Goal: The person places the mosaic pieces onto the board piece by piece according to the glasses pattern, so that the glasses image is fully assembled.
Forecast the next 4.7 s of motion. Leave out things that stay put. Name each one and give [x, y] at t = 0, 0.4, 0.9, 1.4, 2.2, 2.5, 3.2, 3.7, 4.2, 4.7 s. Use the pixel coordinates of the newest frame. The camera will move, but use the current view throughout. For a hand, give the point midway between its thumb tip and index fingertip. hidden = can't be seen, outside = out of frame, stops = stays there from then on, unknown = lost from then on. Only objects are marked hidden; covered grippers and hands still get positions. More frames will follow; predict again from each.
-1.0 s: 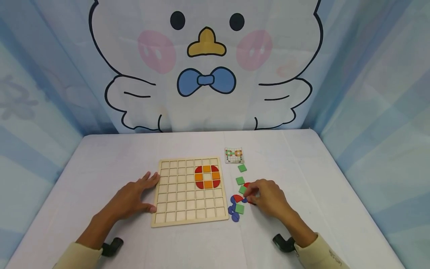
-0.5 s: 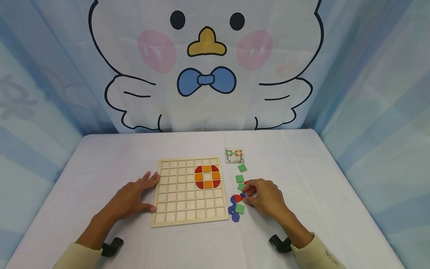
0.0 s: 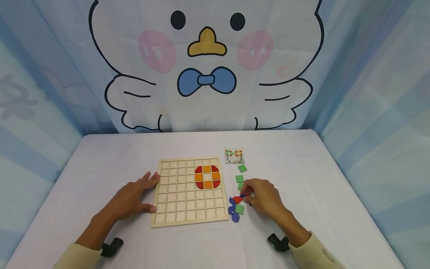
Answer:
blue semicircle tile: [243, 196] [241, 192] [227, 187] [217, 194] stops
blue semicircle tile: [232, 201] [232, 201] [232, 201] [232, 201] [232, 201] [232, 201] [232, 201] [233, 200] [225, 198] [218, 203]
right hand: [243, 197] [240, 194] [225, 190] [218, 191] [223, 188] [229, 197] [233, 200] [232, 201] [225, 197] [218, 200]

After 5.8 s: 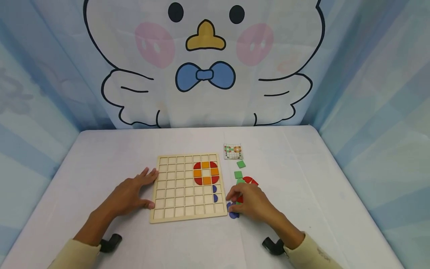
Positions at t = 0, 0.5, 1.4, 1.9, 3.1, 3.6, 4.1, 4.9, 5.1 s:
blue semicircle tile: [230, 205] [231, 204] [219, 205] [209, 211] stops
green square tile: [240, 182] [240, 182] [240, 182] [240, 182] [240, 182] [240, 183] [238, 184] [204, 178] [195, 177]
right hand: [229, 204] [230, 204] [222, 203] [210, 209] [236, 188] [243, 182] [239, 184] [207, 177] [199, 175]

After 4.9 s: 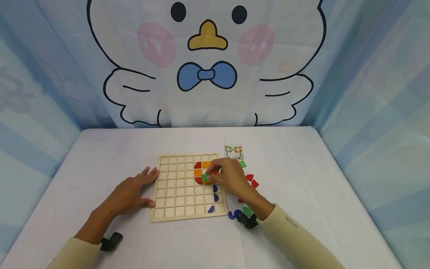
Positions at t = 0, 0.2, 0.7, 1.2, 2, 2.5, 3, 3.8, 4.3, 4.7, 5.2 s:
green square tile: [205, 178] [196, 176] [189, 174] stops
green square tile: [238, 174] [238, 174] [238, 174] [238, 174] [238, 173] [232, 175] [208, 173] [181, 174] stops
right hand: [208, 177] [199, 174] [192, 172] [194, 171] [237, 172] [234, 173] [212, 172] [184, 171] [183, 172] [190, 170] [222, 163]

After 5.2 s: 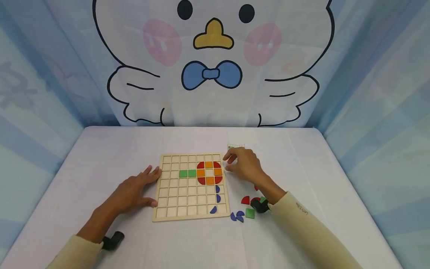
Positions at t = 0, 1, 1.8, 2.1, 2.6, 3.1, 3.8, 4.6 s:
red quarter-circle tile: [253, 179] [252, 179] [233, 174] [218, 170] [192, 165] [183, 165] stops
right hand: [226, 164] [253, 178] [233, 174] [218, 169] [193, 163] [183, 163] [184, 166] [224, 157]

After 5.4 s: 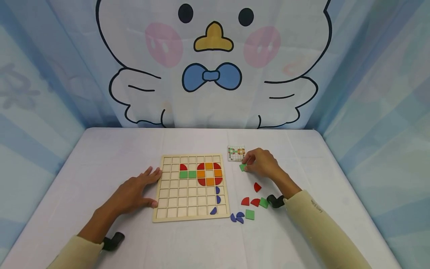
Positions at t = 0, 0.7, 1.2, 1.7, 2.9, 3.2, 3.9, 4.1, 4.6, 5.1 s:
green square tile: [243, 167] [223, 168] [200, 164] [182, 165] [175, 167] stops
red quarter-circle tile: [257, 187] [257, 187] [257, 187] [257, 187] [257, 187] [257, 187] [257, 187] [257, 187] [257, 186] [247, 184]
right hand: [245, 166] [226, 166] [204, 162] [185, 164] [183, 166] [197, 166] [237, 171] [247, 176] [256, 185] [249, 182]

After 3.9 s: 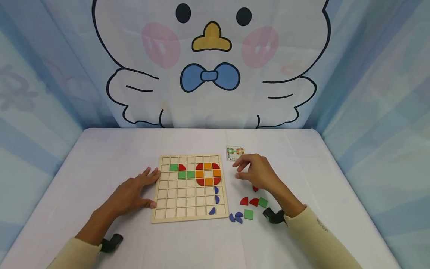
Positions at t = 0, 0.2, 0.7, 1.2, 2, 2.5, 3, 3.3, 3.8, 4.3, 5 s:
red quarter-circle tile: [255, 188] [255, 188] [255, 186] [245, 185] [208, 170] [183, 167] [169, 169] stops
right hand: [235, 171] [246, 176] [254, 185] [248, 183] [211, 168] [187, 166] [172, 166] [169, 166] [169, 166] [175, 165] [209, 173]

